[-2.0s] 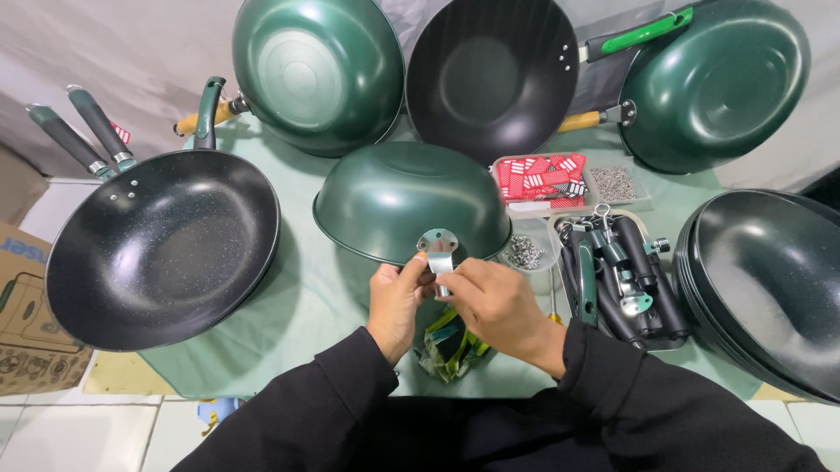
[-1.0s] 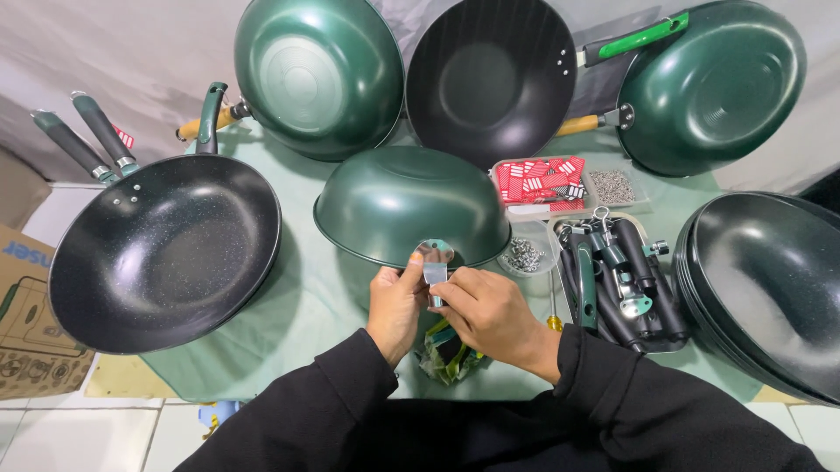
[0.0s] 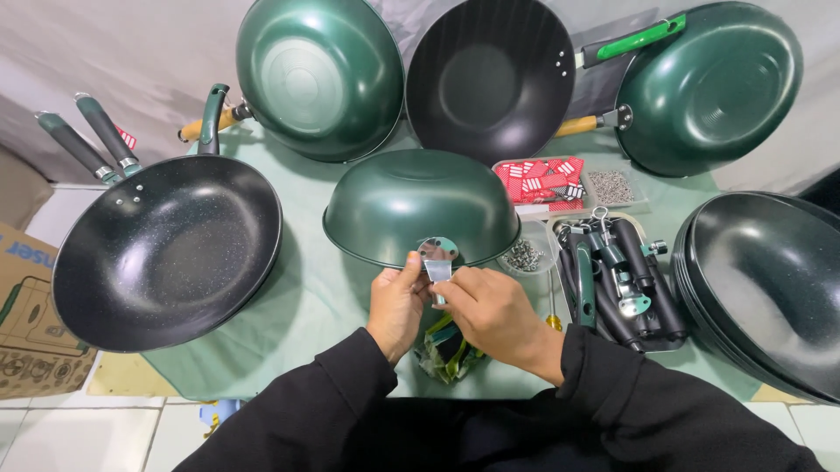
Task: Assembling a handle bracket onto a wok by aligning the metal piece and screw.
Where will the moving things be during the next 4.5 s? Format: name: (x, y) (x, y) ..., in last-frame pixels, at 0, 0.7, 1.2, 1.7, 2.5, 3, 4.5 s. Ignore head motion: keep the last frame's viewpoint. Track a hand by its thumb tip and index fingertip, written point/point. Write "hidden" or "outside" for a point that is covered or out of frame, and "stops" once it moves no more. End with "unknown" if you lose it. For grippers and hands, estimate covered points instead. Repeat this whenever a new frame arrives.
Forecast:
metal handle bracket: (437, 262) (434, 267) (441, 266) (455, 247) (436, 266) (437, 267) (427, 264)
left hand: (417, 252)/(429, 257) (428, 272)/(426, 265) (428, 268)/(428, 264) (421, 260)/(431, 259) (432, 271)/(431, 268) (432, 272)/(431, 269) (425, 260)/(423, 255)
right hand: (441, 292)/(440, 289) (435, 301)/(433, 297) (443, 301)/(440, 293) (458, 281)/(455, 269) (436, 301)/(435, 296) (435, 309)/(435, 300) (558, 196)/(552, 189)

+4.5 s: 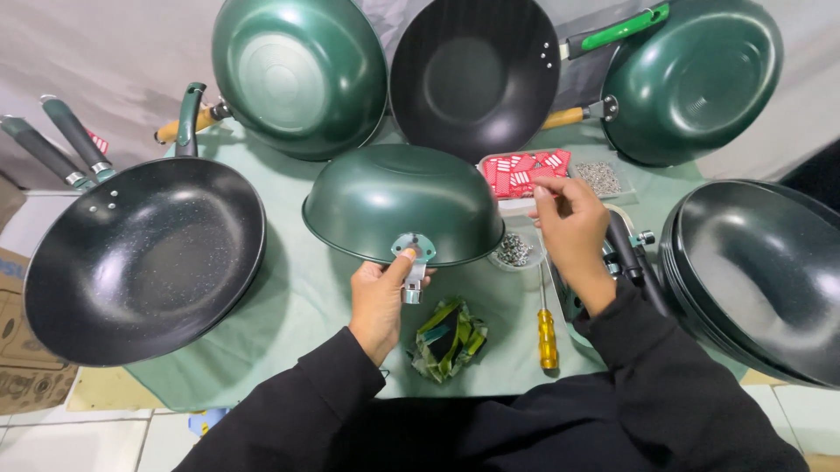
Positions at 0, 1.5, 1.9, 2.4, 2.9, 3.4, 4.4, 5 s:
small metal screw: hidden hidden (510, 219) (451, 242) (433, 252) (432, 252) hidden hidden
right hand: (541, 190)/(535, 183) (506, 248)/(511, 237) (514, 222)/(514, 221) (453, 239)/(447, 237) (436, 250)/(440, 246) (433, 252)/(440, 248) (413, 278)/(418, 285) (420, 254)/(426, 242)

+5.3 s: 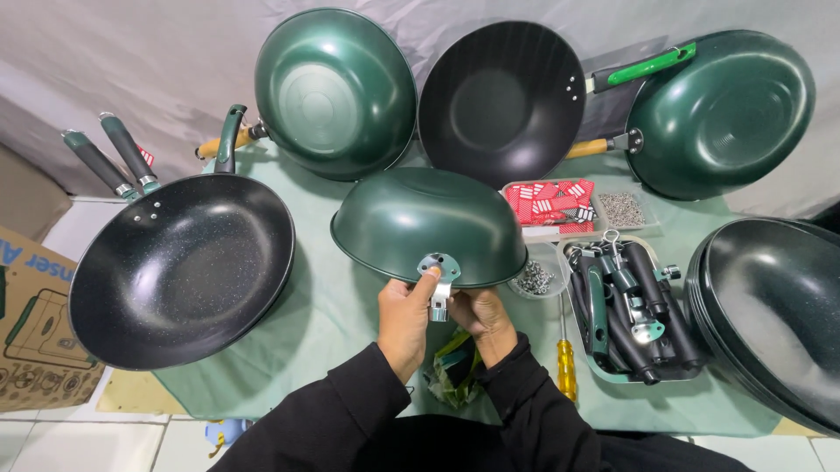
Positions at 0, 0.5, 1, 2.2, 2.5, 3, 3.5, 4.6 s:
right hand: (441, 269)/(454, 261) (449, 274)/(454, 255) (463, 282)/(461, 271) (556, 227)/(548, 226) (533, 276)/(522, 278) (516, 277)/(522, 276) (511, 274)/(519, 279) (515, 238)/(506, 231)

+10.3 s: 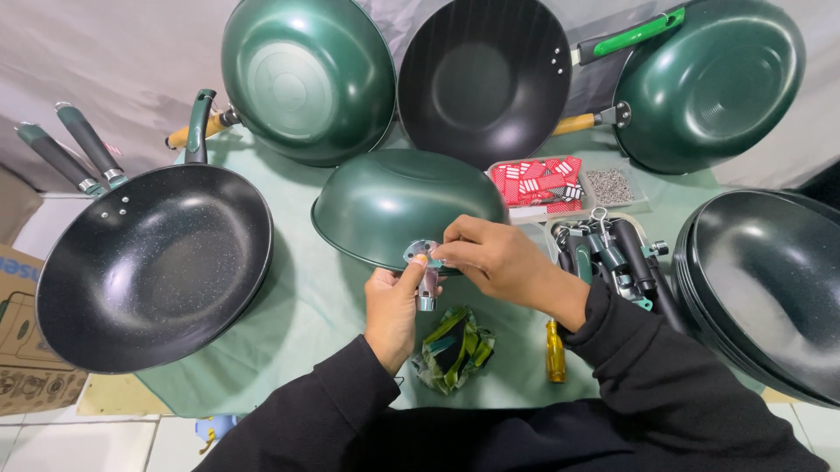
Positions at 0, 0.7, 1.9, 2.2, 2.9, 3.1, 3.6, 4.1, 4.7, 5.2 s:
right hand: (448, 253)/(443, 258) (443, 253)/(450, 252) (441, 258)/(454, 258) (454, 241)/(460, 243) (443, 254)/(451, 261) (441, 257)/(452, 260) (451, 244)/(458, 245) (447, 253)/(449, 261) (440, 258)/(454, 259) (456, 238)/(461, 240)

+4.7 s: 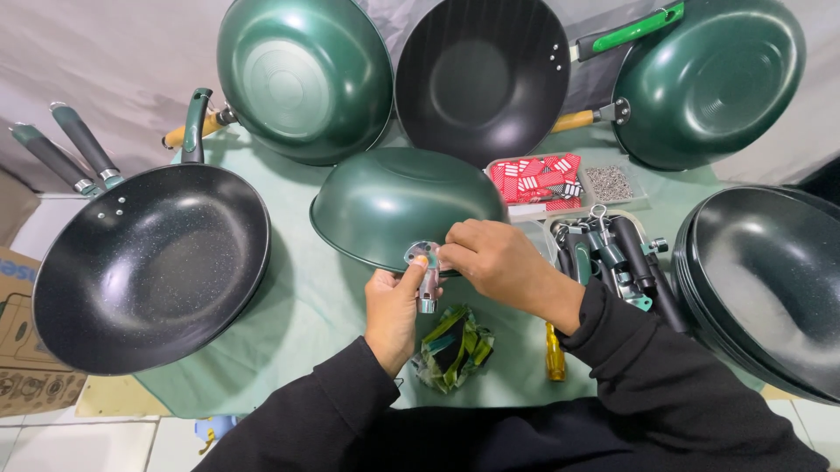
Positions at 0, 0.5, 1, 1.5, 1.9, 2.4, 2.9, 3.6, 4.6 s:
right hand: (437, 258)/(452, 259) (453, 238)/(458, 240) (444, 253)/(444, 262) (439, 257)/(449, 258) (451, 244)/(456, 245) (442, 252)/(446, 260) (441, 251)/(446, 252) (520, 184)/(522, 180) (511, 239)/(514, 238)

